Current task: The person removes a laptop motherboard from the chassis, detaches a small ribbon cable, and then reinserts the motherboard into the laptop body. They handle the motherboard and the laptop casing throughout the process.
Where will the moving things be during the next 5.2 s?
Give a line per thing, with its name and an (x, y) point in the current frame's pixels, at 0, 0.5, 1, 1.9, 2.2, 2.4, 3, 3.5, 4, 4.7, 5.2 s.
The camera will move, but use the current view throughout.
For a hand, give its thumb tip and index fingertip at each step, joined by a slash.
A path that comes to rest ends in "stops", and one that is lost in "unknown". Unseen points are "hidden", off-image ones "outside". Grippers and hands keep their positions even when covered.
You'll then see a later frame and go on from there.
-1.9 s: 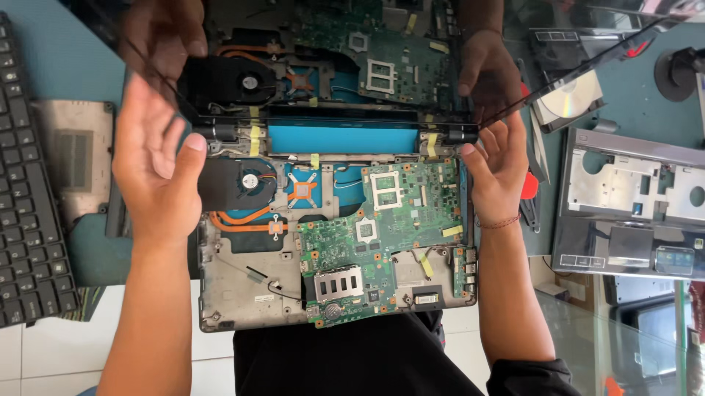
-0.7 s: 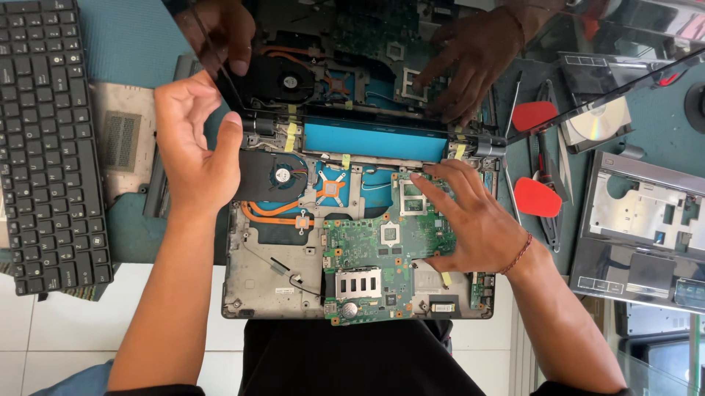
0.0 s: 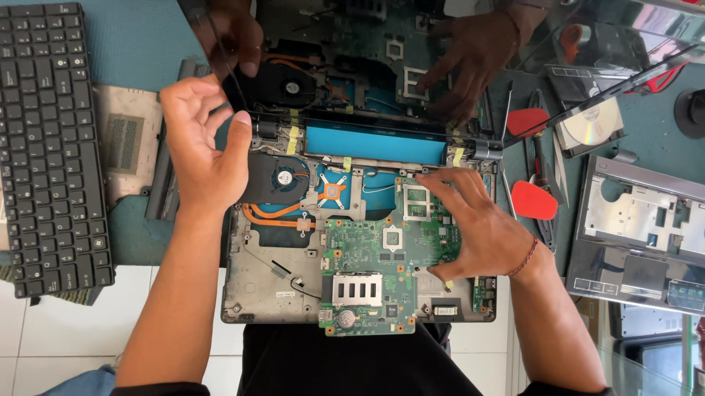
green laptop motherboard: (391, 244) (333, 239) (305, 251) (299, 189) (297, 178) (296, 181) (287, 165) (288, 147) (281, 127) (278, 118) (268, 118)
left hand: (242, 116)/(212, 93) (246, 123)/(235, 124) (257, 150)/(248, 148) (251, 170)/(231, 128) (266, 178)/(251, 163) (265, 177)/(252, 166) (269, 167)/(249, 156) (271, 156)/(224, 91) (263, 151)/(246, 136) (257, 136)/(243, 130) (237, 135)/(197, 66)
right hand: (424, 270)/(420, 179) (376, 262)/(370, 174) (350, 275)/(333, 187) (366, 210)/(356, 155) (358, 196)/(344, 166) (360, 195)/(348, 166) (390, 183)/(382, 169) (390, 160)/(386, 151) (388, 157)/(387, 141) (387, 149)/(387, 132) (389, 147)/(390, 134)

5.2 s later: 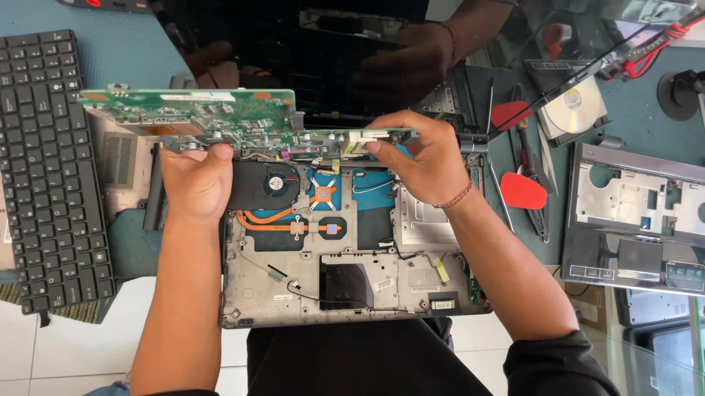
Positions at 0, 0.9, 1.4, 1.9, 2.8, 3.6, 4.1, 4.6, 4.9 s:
green laptop motherboard: (253, 124) (256, 121) (241, 111) (235, 99) (237, 92) (235, 84) (227, 83) (228, 90) (231, 90)
left hand: (224, 142)/(182, 79) (235, 143)/(214, 122) (229, 132)/(210, 122) (223, 118)/(201, 114) (218, 110)/(197, 104) (212, 108)/(194, 98) (206, 105)/(186, 92) (206, 112)/(187, 99) (209, 113)/(189, 100)
right hand: (370, 144)/(371, 132) (374, 142)/(374, 115) (327, 196)/(323, 191) (317, 198)/(306, 186) (313, 198)/(307, 193) (318, 174)/(318, 176) (316, 175)/(309, 169) stops

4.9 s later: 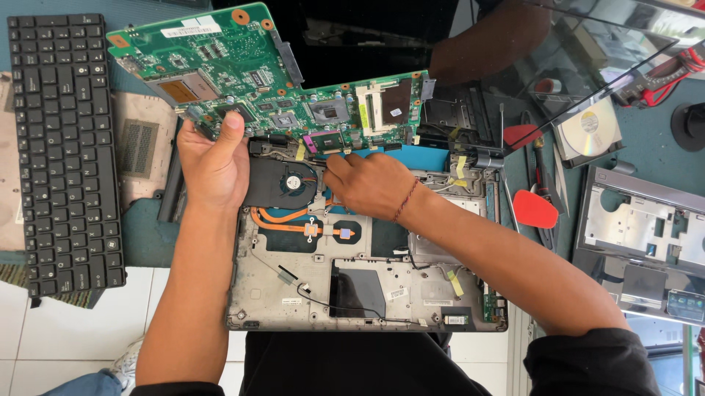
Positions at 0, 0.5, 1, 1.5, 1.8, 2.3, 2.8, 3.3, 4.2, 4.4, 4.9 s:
green laptop motherboard: (264, 89) (266, 91) (265, 92) (267, 93) (268, 93) (268, 94) (269, 93) (269, 96) (266, 97) (266, 100) (266, 110)
left hand: (240, 110)/(222, 96) (240, 112)/(223, 99) (240, 114)/(222, 99) (239, 113)/(220, 100) (241, 113)/(223, 102) (241, 112)/(223, 102) (243, 113)/(226, 103) (244, 116)/(225, 105) (243, 114)/(223, 101) (246, 115)/(224, 101) (248, 127)/(227, 106)
right hand: (333, 177)/(334, 171) (329, 180)/(338, 176) (327, 179)/(333, 175) (329, 177)/(334, 171) (326, 175)/(334, 172) (331, 182)/(335, 180) (330, 175)/(332, 174) (333, 176)/(332, 180) (344, 187)/(326, 184) (347, 192)/(340, 193) (463, 176)/(473, 148)

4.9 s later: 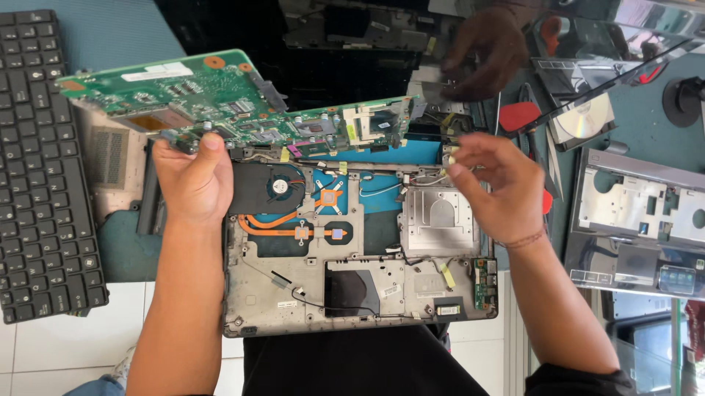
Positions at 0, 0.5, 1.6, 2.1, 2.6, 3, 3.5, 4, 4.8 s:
green laptop motherboard: (240, 111) (263, 157) (281, 201) (299, 236) (313, 240) (311, 241) (310, 245) (304, 244) (292, 217)
left hand: (221, 130)/(196, 109) (232, 156)/(233, 158) (241, 196)/(225, 166) (217, 217)/(233, 201) (226, 222)/(256, 211) (212, 232)/(242, 204) (219, 249)/(234, 212) (234, 240)/(224, 214) (214, 228)/(198, 200)
right hand: (453, 170)/(462, 140) (393, 170)/(394, 164) (403, 181)/(393, 173) (420, 190)/(397, 195) (429, 195)/(397, 186) (425, 199)/(395, 193) (421, 199)/(393, 193) (416, 202)/(393, 194) (437, 179)/(443, 148)

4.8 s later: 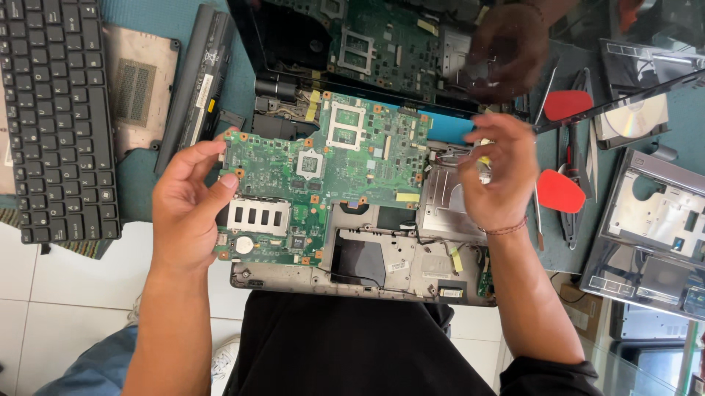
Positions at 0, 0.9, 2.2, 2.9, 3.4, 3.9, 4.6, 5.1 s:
green laptop motherboard: (312, 176) (325, 196) (346, 162) (355, 159) (357, 155) (358, 156) (360, 150) (359, 149)
left hand: (233, 175)/(219, 145) (220, 176)/(232, 151) (267, 163)/(249, 120) (284, 167)/(253, 99) (287, 175)/(261, 94) (213, 160)/(252, 83) (259, 144)/(267, 116) (254, 134)/(250, 130)
right hand: (469, 155)/(482, 120) (426, 217)/(417, 198) (440, 199)/(458, 161) (437, 184)/(460, 150) (438, 186)/(452, 144) (441, 185)/(459, 146) (441, 181)/(467, 143) (442, 182)/(471, 145)

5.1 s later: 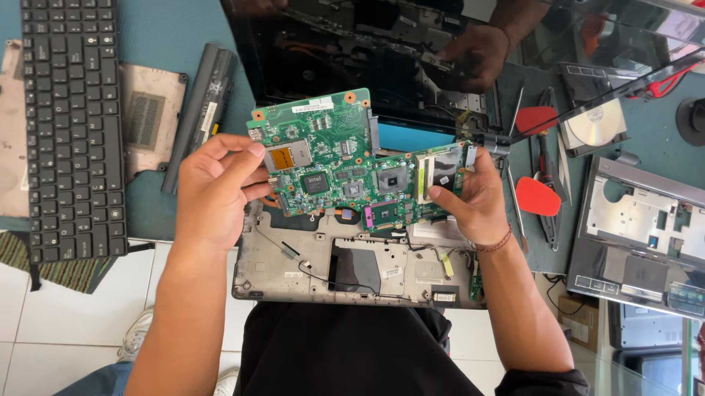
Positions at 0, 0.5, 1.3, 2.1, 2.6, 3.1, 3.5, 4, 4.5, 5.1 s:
green laptop motherboard: (351, 162) (351, 165) (369, 152) (353, 166) (344, 176) (340, 176) (339, 196) (337, 196) (338, 228) (348, 209)
left hand: (257, 151)/(253, 148) (255, 157)/(251, 154) (214, 246)/(200, 218) (310, 281)/(308, 282) (312, 271)/(312, 271) (272, 217)/(241, 195) (257, 212)/(247, 205) (257, 221)/(247, 216) (248, 218)/(253, 214) (256, 222)/(265, 233)
right hand: (427, 189)/(450, 155) (429, 189)/(454, 157) (447, 186)/(472, 151) (447, 193)/(470, 168) (438, 197)/(467, 171) (435, 198)/(459, 173) (431, 212)/(462, 194) (441, 207)/(470, 186) (426, 244)/(453, 238) (428, 183)/(448, 189)

